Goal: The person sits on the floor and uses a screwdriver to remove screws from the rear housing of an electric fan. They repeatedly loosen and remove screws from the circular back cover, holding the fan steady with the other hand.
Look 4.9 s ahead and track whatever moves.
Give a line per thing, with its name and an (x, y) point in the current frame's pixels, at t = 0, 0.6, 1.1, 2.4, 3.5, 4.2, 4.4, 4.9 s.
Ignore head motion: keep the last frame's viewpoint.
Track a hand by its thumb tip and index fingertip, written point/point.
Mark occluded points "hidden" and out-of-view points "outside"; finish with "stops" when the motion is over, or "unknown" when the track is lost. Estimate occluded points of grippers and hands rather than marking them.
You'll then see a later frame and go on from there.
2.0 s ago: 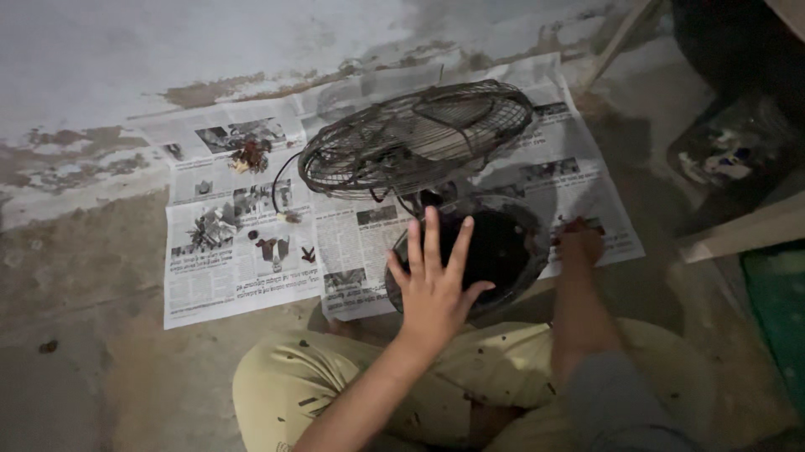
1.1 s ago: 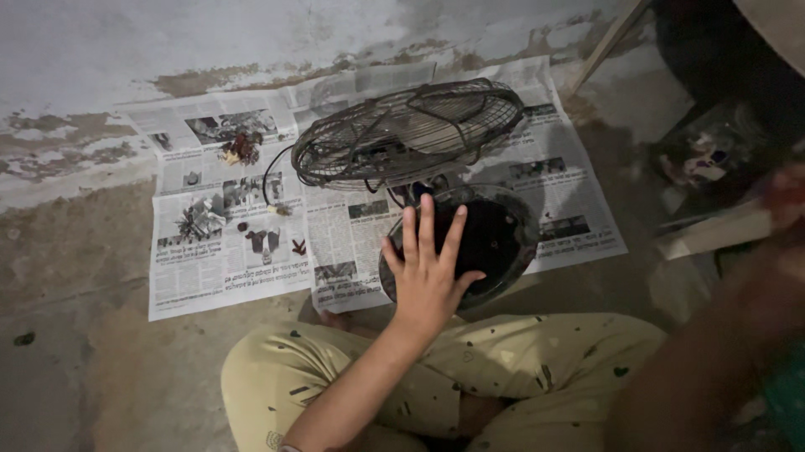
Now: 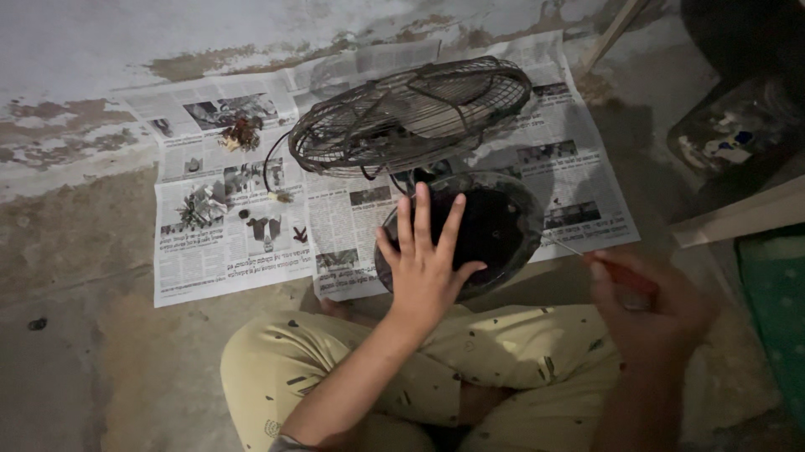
red-handled screwdriver: (599, 261) (569, 254) (568, 254) (563, 251) (592, 211) (594, 165) (551, 188) (314, 241)
round black fan housing: (460, 237) (460, 237) (460, 238) (459, 236) (460, 237) (457, 233) (455, 237) (480, 231)
right hand: (598, 262)/(610, 252) (574, 268)/(578, 254) (570, 267)/(575, 253) (571, 261)/(576, 246) (587, 207)/(585, 201) (610, 169)/(595, 155) (564, 197)/(557, 177) (301, 266)/(303, 243)

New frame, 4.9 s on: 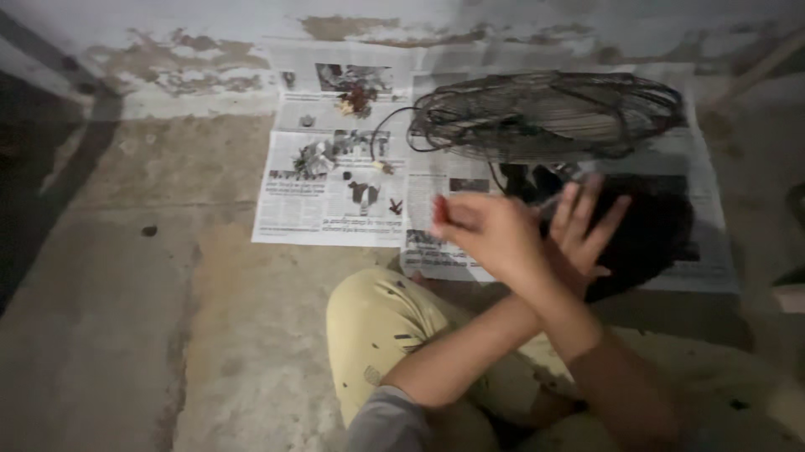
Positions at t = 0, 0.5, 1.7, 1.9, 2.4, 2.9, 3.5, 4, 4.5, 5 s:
red-handled screwdriver: (440, 211) hidden (423, 209) stops
round black fan housing: (619, 236) (601, 231) stops
left hand: (611, 264)/(624, 198) (600, 249)/(619, 206) (605, 267)/(619, 195) stops
right hand: (440, 229)/(443, 209) (423, 213)/(430, 205) (698, 226)/(705, 217) (669, 229)/(683, 215) (663, 220)/(675, 215) (661, 228)/(677, 213) (665, 225)/(678, 215) (660, 224)/(673, 219) (666, 226)/(674, 215) (660, 228)/(672, 222)

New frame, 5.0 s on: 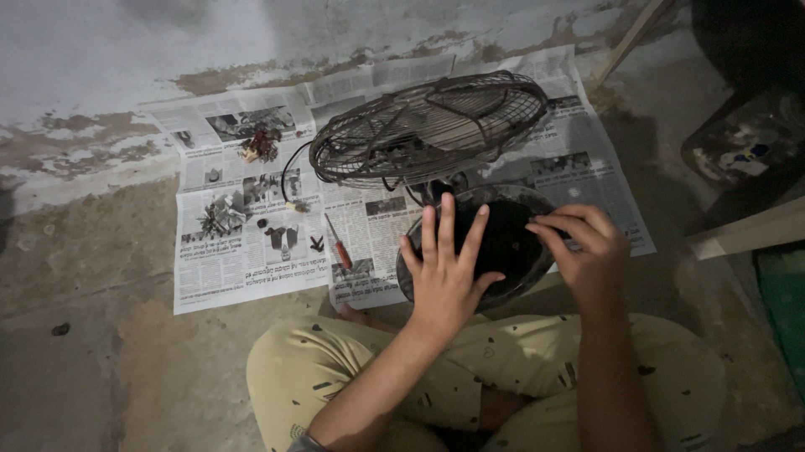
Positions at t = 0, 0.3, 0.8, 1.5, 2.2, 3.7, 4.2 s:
small metal screw: (530, 222) (531, 222) (529, 223) (528, 222) (529, 221) (513, 228) hidden
right hand: (534, 230)/(541, 222) (541, 229)/(540, 218) (535, 229)/(544, 221) (535, 229)/(541, 221) (538, 227)/(539, 219) (524, 224)/(529, 231) (250, 209)/(243, 198)

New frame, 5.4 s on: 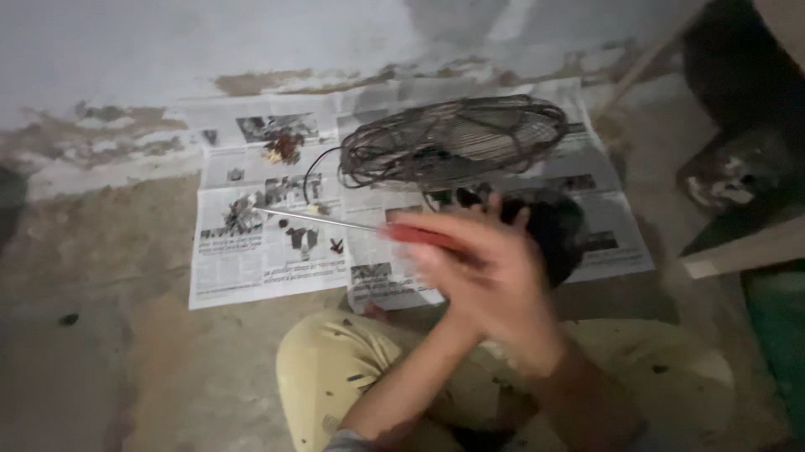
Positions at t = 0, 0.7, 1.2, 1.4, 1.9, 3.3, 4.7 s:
red-handled screwdriver: (384, 231) (628, 272) (621, 273) (619, 273) (617, 276) (613, 273) (598, 252)
left hand: (519, 254)/(520, 205) (530, 281)/(525, 220) (529, 281)/(524, 219) (529, 281)/(526, 219) (530, 282)/(526, 220) (529, 284)/(526, 221) (514, 269)/(492, 194)
right hand: (432, 262)/(418, 232) (631, 282)/(642, 265) (623, 282)/(633, 266) (621, 287)/(631, 270) (618, 286)/(630, 273) (616, 290)/(622, 273) (626, 292)/(616, 269)

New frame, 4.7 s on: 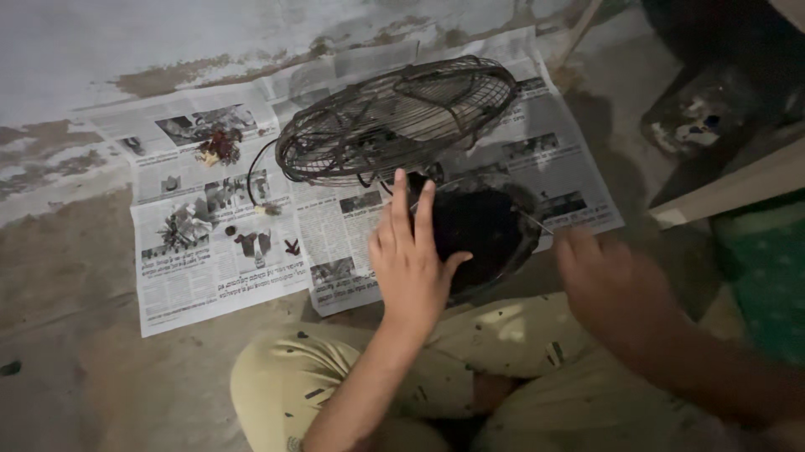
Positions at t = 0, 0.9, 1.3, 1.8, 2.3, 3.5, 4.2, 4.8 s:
red-handled screwdriver: (551, 231) (554, 225) (545, 222) (566, 232) (545, 230) (544, 224) (540, 224) (596, 212)
right hand: (582, 272)/(571, 247) (570, 248)/(569, 232) (558, 237)/(568, 243) (577, 252)/(582, 249) (563, 253)/(559, 236) (560, 253)/(564, 243) (561, 249)/(563, 242) (584, 212)/(587, 211)

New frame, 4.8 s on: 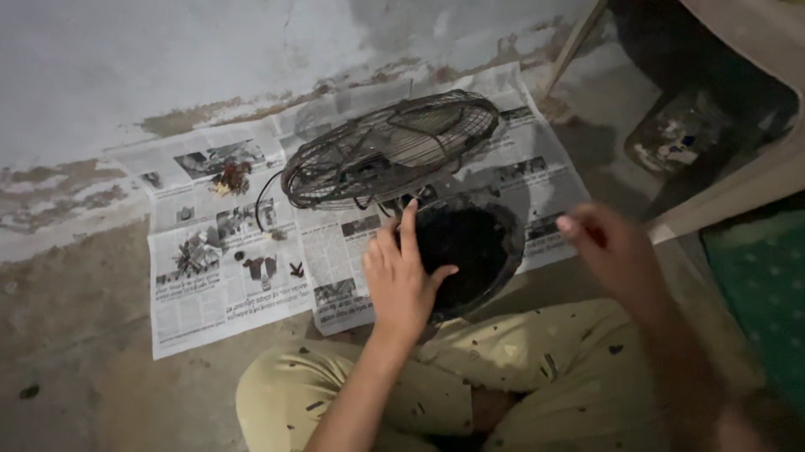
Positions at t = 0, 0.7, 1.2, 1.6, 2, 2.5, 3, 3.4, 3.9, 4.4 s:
red-handled screwdriver: (572, 226) (527, 249) (524, 249) (522, 247) (527, 243) (529, 242) (540, 254) (534, 264) (499, 306) (490, 312)
left hand: (454, 271)/(410, 203) (451, 271)/(408, 202) (451, 272)/(407, 204) (451, 273)/(407, 203) (452, 274)/(409, 206) (453, 271)/(410, 204) (434, 276)/(406, 196) (407, 291)/(390, 261) (405, 272)/(385, 238) (423, 264)/(404, 236)
right hand: (561, 226)/(566, 226) (537, 264)/(536, 250) (530, 262)/(529, 252) (530, 262)/(532, 254) (541, 263)/(546, 259) (530, 247)/(536, 257) (510, 266)/(525, 259) (502, 271)/(516, 264) (483, 303)/(490, 310) (476, 311)/(488, 318)

